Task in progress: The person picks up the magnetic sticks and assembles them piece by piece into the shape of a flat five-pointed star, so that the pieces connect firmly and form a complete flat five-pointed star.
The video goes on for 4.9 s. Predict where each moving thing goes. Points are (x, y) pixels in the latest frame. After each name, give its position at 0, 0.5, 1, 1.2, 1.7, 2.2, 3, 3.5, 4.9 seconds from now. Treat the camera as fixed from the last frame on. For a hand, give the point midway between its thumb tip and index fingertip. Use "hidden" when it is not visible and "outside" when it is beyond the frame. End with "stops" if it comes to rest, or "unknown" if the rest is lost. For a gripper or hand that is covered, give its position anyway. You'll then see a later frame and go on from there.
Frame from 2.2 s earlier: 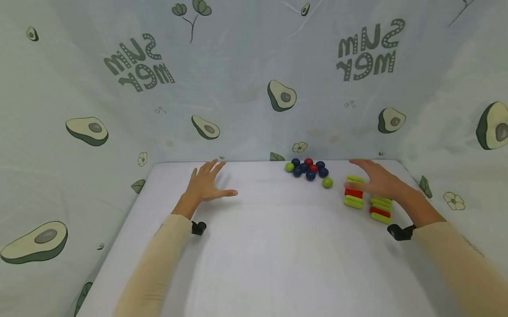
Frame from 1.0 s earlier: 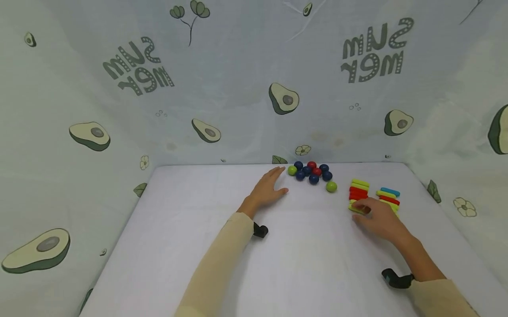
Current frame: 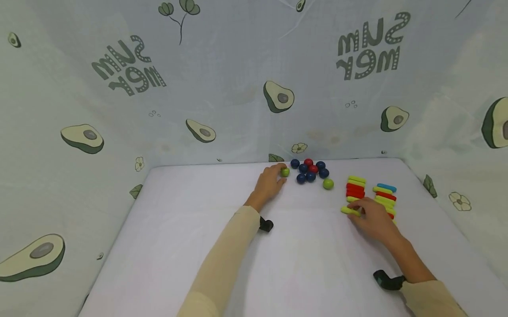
green magnetic ball: (285, 172) (276, 180) (266, 209) (262, 217) (258, 222) (251, 222) (247, 222) (248, 222) hidden
yellow magnetic stick: (351, 211) (326, 213) (299, 214) (289, 216) (272, 220) (264, 218) (261, 217) (261, 216) (253, 220)
dark blue magnetic ball: (301, 179) (301, 179) (301, 179) (301, 179) (301, 179) (301, 179) (301, 193) (284, 207) (247, 222)
left hand: (296, 173) (289, 178) (278, 211) (275, 219) (272, 224) (271, 222) (269, 221) (270, 220) (265, 215)
right hand: (358, 215) (335, 215) (307, 216) (296, 218) (280, 221) (288, 210) (317, 190) (302, 202) (322, 194)

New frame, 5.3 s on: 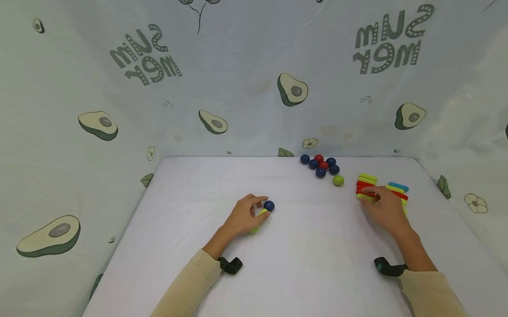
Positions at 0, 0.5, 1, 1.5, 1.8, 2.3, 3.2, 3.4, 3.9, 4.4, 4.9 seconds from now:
yellow magnetic stick: (262, 214) (260, 215) (258, 221) (258, 221) (258, 221) (257, 221) (252, 227) stops
dark blue magnetic ball: (269, 206) (267, 208) (267, 207) (267, 207) (267, 207) (264, 205) (253, 208) stops
yellow magnetic stick: (365, 198) (362, 202) (332, 204) (295, 208) (285, 210) (277, 209) (267, 206) stops
green magnetic ball: (338, 180) (338, 180) (338, 180) (338, 180) (338, 180) (338, 180) (338, 180) (338, 180) (338, 180) (329, 188) (307, 198)
right hand: (373, 197) (370, 203) (339, 205) (303, 210) (292, 212) (288, 211) (323, 187) (338, 181) (346, 180) (339, 188) (318, 198)

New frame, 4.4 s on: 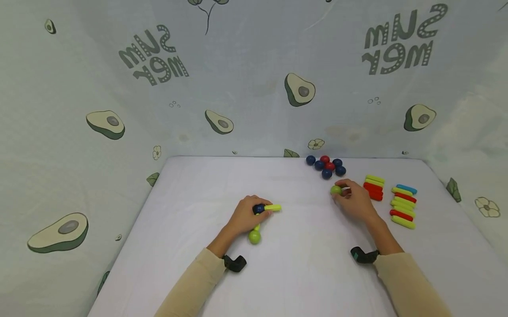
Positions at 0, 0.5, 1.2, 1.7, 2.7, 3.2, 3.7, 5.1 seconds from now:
green magnetic ball: (255, 237) (254, 236) (255, 236) (262, 245) (279, 244) (277, 248) (273, 250) (273, 251)
yellow magnetic stick: (257, 227) (256, 228) (257, 227) (260, 232) (267, 234) (265, 237) (263, 237) (261, 240)
dark blue magnetic ball: (259, 209) (258, 208) (258, 208) (258, 210) (256, 224) (255, 226) (254, 225) (249, 229)
yellow magnetic stick: (273, 208) (272, 207) (273, 208) (268, 210) (263, 214) (262, 216) (262, 216) (255, 222)
green magnetic ball: (336, 190) (314, 199) (287, 208) (280, 206) (269, 202) (267, 203) (270, 205) (260, 205)
red magnetic stick: (375, 196) (375, 196) (375, 196) (375, 196) (371, 200) (343, 202) (306, 203) (273, 204)
right hand: (345, 190) (324, 200) (297, 208) (303, 205) (379, 202) (351, 203) (314, 205) (320, 184)

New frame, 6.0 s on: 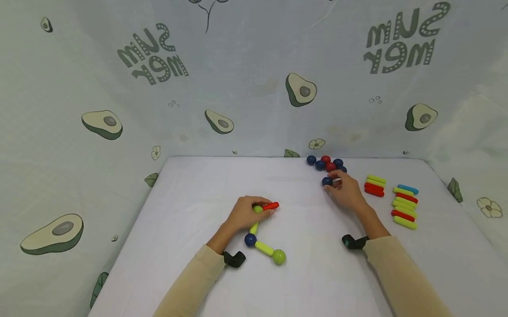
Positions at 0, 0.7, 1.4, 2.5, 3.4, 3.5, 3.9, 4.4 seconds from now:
green magnetic ball: (279, 257) (278, 256) (278, 258) (287, 255) (300, 241) (300, 241) (300, 243) (300, 247)
yellow magnetic stick: (264, 248) (263, 248) (263, 249) (271, 254) (286, 246) (286, 246) (285, 248) (285, 250)
dark blue magnetic ball: (250, 240) (250, 239) (250, 240) (254, 252) (270, 250) stops
yellow magnetic stick: (254, 228) (254, 228) (254, 229) (251, 236) (262, 237) stops
green magnetic ball: (258, 210) (258, 209) (259, 210) hidden (254, 225) stops
red magnetic stick: (271, 206) (271, 206) (271, 208) (260, 208) (259, 216) stops
dark blue magnetic ball: (327, 182) (299, 199) (284, 205) (267, 202) (263, 200) (264, 200) stops
red magnetic stick: (374, 192) (374, 192) (374, 192) (373, 192) (316, 197) (306, 198) (288, 201) (281, 203)
left hand: (282, 209) (282, 209) (282, 211) (276, 204) stops
right hand: (337, 182) (309, 199) (294, 205) (383, 194) (324, 199) (315, 200) (297, 202) (289, 204)

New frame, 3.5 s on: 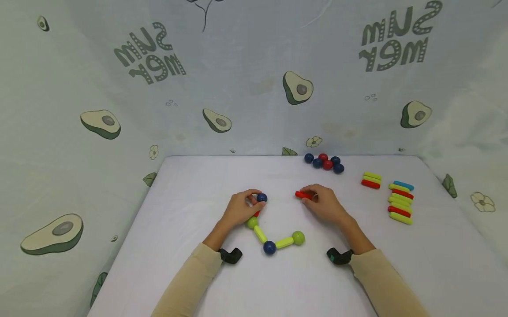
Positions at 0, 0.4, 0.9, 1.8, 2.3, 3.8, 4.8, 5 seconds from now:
dark blue magnetic ball: (270, 247) (268, 249) (267, 250) (268, 255) (270, 260) stops
yellow magnetic stick: (260, 234) (260, 234) (260, 235) (258, 243) (258, 248) stops
green magnetic ball: (252, 223) (253, 222) (253, 223) (248, 231) (247, 237) stops
red magnetic stick: (257, 214) (257, 214) (259, 214) (250, 223) stops
dark blue magnetic ball: (262, 198) (264, 199) (265, 200) (254, 203) stops
red magnetic stick: (304, 195) (287, 198) (279, 200) (268, 202) (263, 204) (268, 205) stops
dark blue magnetic ball: (338, 168) (338, 168) (338, 168) (338, 171) (337, 173) (284, 202) stops
right hand: (312, 197) (295, 200) (287, 202) (333, 172) (348, 171) (295, 205) (368, 182) (373, 185)

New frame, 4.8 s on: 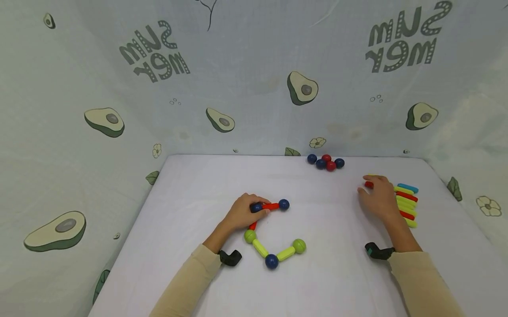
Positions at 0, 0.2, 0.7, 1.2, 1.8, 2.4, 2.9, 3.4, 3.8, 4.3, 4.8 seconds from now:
green magnetic ball: (299, 246) (299, 246) (299, 245) (299, 246) (299, 245) (300, 246) (300, 240) (302, 220) stops
yellow magnetic stick: (287, 254) (287, 254) (286, 253) (287, 253) (286, 253) (287, 253) (291, 252) (302, 235) (302, 234) stops
dark blue magnetic ball: (271, 262) (272, 262) (272, 261) (271, 261) (272, 261) (272, 261) (279, 264) (301, 252) (301, 249) stops
yellow magnetic stick: (260, 248) (260, 248) (260, 248) (260, 248) (260, 247) (260, 248) (265, 253) (285, 249) (285, 249) stops
green magnetic ball: (251, 236) (251, 236) (251, 236) (251, 236) (250, 236) (251, 236) (253, 242) (269, 248) stops
red magnetic stick: (253, 226) (253, 226) (253, 226) (253, 226) (252, 226) (253, 226) (254, 229) (261, 233) stops
dark blue magnetic ball: (284, 204) (284, 204) (284, 205) (284, 204) (284, 204) (284, 205) (281, 205) (271, 201) (274, 205) stops
red magnetic stick: (370, 185) (370, 186) (372, 191) (346, 195) (304, 210) (294, 215) (293, 213) (285, 203) (286, 208) stops
left hand: (278, 210) (278, 210) (278, 209) (278, 209) (278, 209) (278, 209) (278, 209) (291, 203) (292, 208) (292, 208) (285, 207)
right hand: (372, 184) (377, 187) (386, 193) (354, 198) (313, 214) (308, 223) (311, 244) (312, 222) (311, 219) stops

